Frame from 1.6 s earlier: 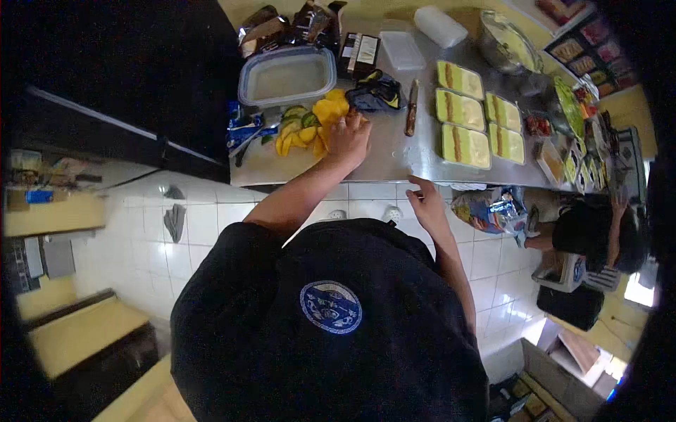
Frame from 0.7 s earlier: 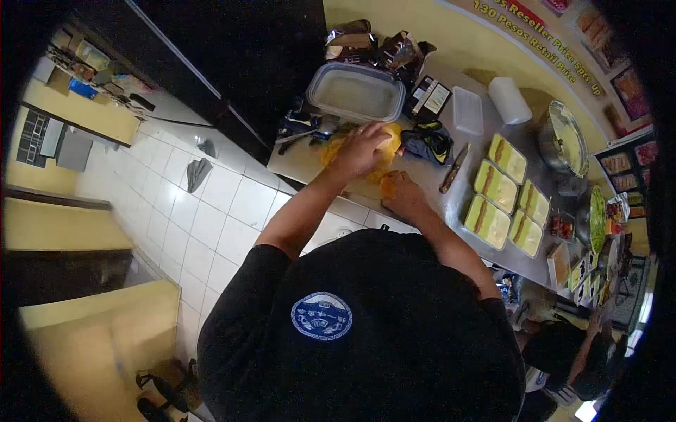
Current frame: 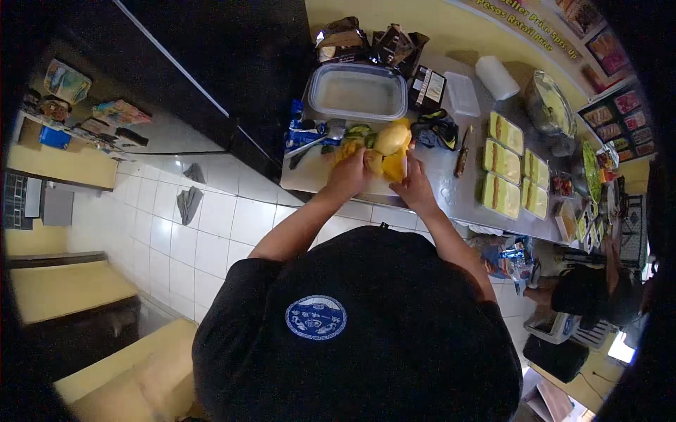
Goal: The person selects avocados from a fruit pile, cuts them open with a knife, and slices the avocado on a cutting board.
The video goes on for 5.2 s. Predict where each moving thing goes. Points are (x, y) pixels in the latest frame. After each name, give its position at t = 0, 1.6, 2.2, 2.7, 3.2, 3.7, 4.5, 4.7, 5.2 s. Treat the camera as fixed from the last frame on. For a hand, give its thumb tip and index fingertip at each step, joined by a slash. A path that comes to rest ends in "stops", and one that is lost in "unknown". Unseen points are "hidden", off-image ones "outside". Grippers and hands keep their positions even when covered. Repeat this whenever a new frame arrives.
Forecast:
wooden-handled knife: (463, 151) hidden hidden (521, 358) (512, 383) (512, 408) outside outside outside
yellow mango slice: (394, 167) (410, 181) hidden hidden hidden hidden hidden hidden hidden
left hand: (370, 174)/(362, 151) (454, 172)/(447, 164) (516, 279)/(518, 268) (522, 361)/(522, 356) (514, 385)/(512, 382) (514, 408)/(512, 407) (507, 421)/(506, 419) outside outside
right hand: (395, 185)/(408, 153) (463, 382)/(465, 380) (570, 418)/(573, 416) outside unknown

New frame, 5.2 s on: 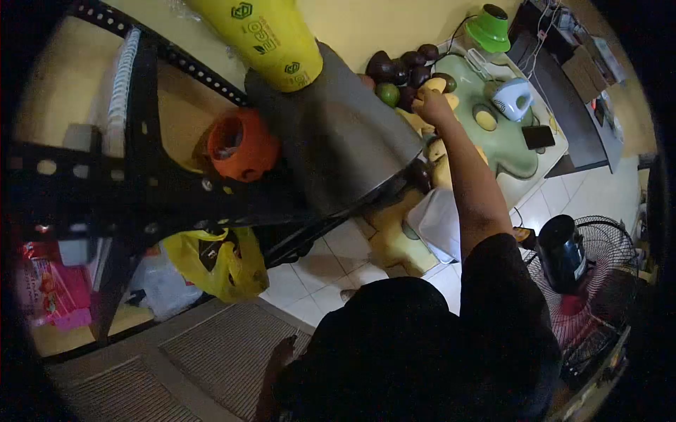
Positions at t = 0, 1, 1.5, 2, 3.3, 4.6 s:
wooden-handled knife: (295, 337) hidden hidden hidden hidden outside
large brownish-green avocado: hidden hidden (441, 89) (405, 64) (454, 402) outside
left hand: (292, 345)/(292, 335) (293, 339)/(293, 332) (289, 331)/(289, 320) (302, 329)/(300, 317) (388, 358)/(389, 342) outside/(552, 421)
right hand: (416, 104)/(423, 90) (415, 75)/(425, 78) (429, 98)/(455, 87) (385, 84)/(399, 68) (452, 416)/(488, 381) (542, 421)/outside

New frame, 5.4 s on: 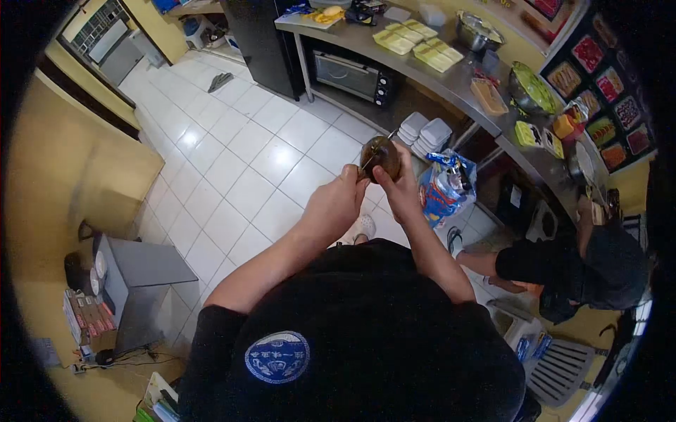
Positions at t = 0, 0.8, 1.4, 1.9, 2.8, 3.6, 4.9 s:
wooden-handled knife: (370, 161) (320, 26) (290, 17) (283, 6) outside outside outside
large brownish-green avocado: (380, 159) (342, 16) (313, 18) (298, 9) outside outside outside
left hand: (365, 183)/(353, 179) (315, 35)/(309, 36) (286, 24)/(281, 24) (284, 9)/(279, 11) (322, 1)/(318, 2) outside outside
right hand: (372, 168)/(387, 144) (353, 3)/(350, 12) (327, 4)/(323, 9) (307, 5)/(308, 5) outside (360, 6)/(348, 6) outside/(336, 1)

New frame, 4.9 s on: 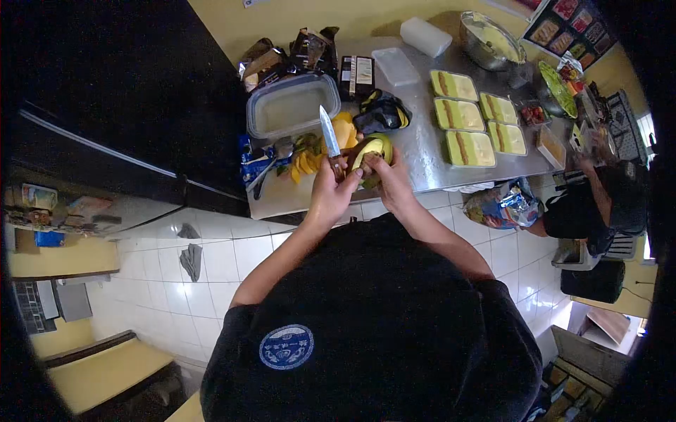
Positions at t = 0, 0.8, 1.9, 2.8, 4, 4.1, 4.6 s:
wooden-handled knife: (332, 145) (375, 172) (307, 206) (452, 268) hidden hidden hidden
large brownish-green avocado: (371, 156) (384, 148) (369, 135) (390, 147) hidden hidden hidden
left hand: (361, 172)/(345, 156) (376, 174)/(372, 162) (314, 216)/(309, 207) (446, 272)/(443, 266) (572, 335)/(572, 333) (572, 343)/(571, 341) (572, 368)/(571, 367)
right hand: (369, 156)/(375, 142) (398, 142)/(390, 136) (376, 143)/(390, 128) (537, 362)/(536, 360) (562, 399)/(561, 402) (572, 401)/(570, 405) unknown

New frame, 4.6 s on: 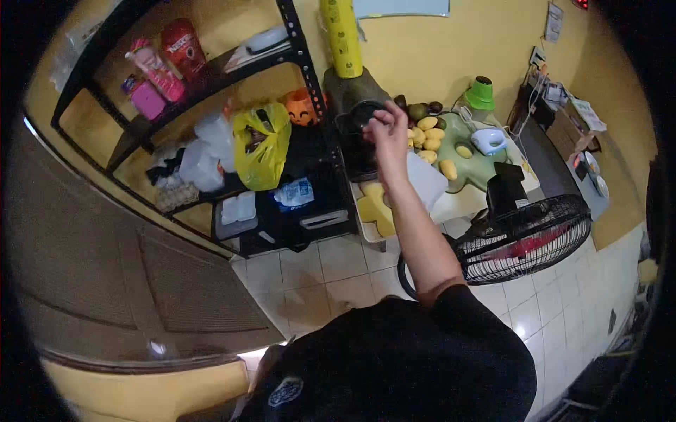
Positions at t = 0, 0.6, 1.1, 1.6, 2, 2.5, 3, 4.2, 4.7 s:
wooden-handled knife: hidden hidden (315, 218) (319, 191) (324, 153) (298, 205) (302, 242) (320, 207) (314, 230)
glossy green avocado: hidden (417, 111) (419, 110) (432, 79) (377, 156) (408, 157) (412, 121) (394, 114) (394, 114)
left hand: (280, 339)/(282, 336) (289, 214)/(290, 218) (312, 186)/(315, 187) (312, 199)/(315, 196) (311, 167)/(317, 156) (289, 219)/(290, 217) (294, 247)/(294, 246) (318, 209)/(317, 212) (307, 235)/(310, 233)
right hand: (373, 120)/(387, 105) (420, 103)/(431, 103) (411, 108)/(427, 109) (423, 76)/(438, 72) (349, 164)/(387, 134) (399, 146)/(415, 152) (407, 121)/(420, 123) (394, 148)/(396, 151) (391, 135)/(394, 140)

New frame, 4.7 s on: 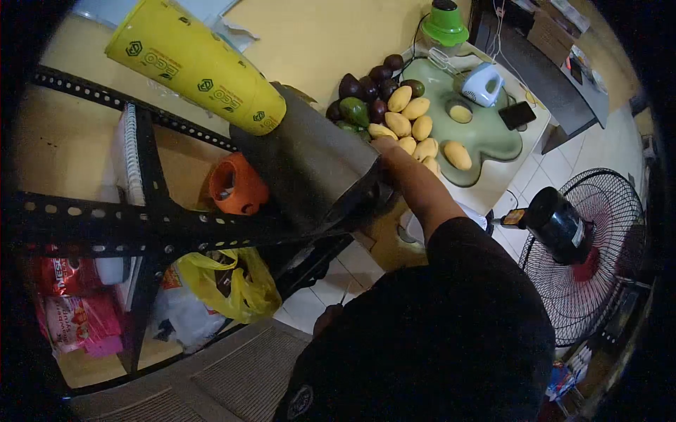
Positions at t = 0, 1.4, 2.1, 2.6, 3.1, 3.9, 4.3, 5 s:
wooden-handled knife: (342, 300) (330, 307) hidden hidden (340, 312) (337, 301) (340, 270) (392, 396)
dark brown avocado: (412, 89) (412, 63) (425, 89) (392, 120) (393, 123) (395, 129) stops
reddish-purple avocado: (377, 110) (377, 110) (377, 110) (377, 110) (374, 96) (393, 61) (404, 202) (422, 401)
left hand: (339, 312)/(340, 305) (328, 323)/(328, 317) (337, 306)/(341, 294) (343, 310)/(345, 309) (333, 317)/(333, 312) (331, 311)/(335, 308) (335, 298)/(332, 284) (381, 404)/(377, 392)
right hand: (363, 142)/(369, 141) (410, 59)/(412, 57) (457, 56)/(415, 62) (390, 135)/(396, 113) (368, 110)/(370, 102) (403, 53)/(384, 57) (411, 233)/(405, 170) (399, 414)/(429, 390)

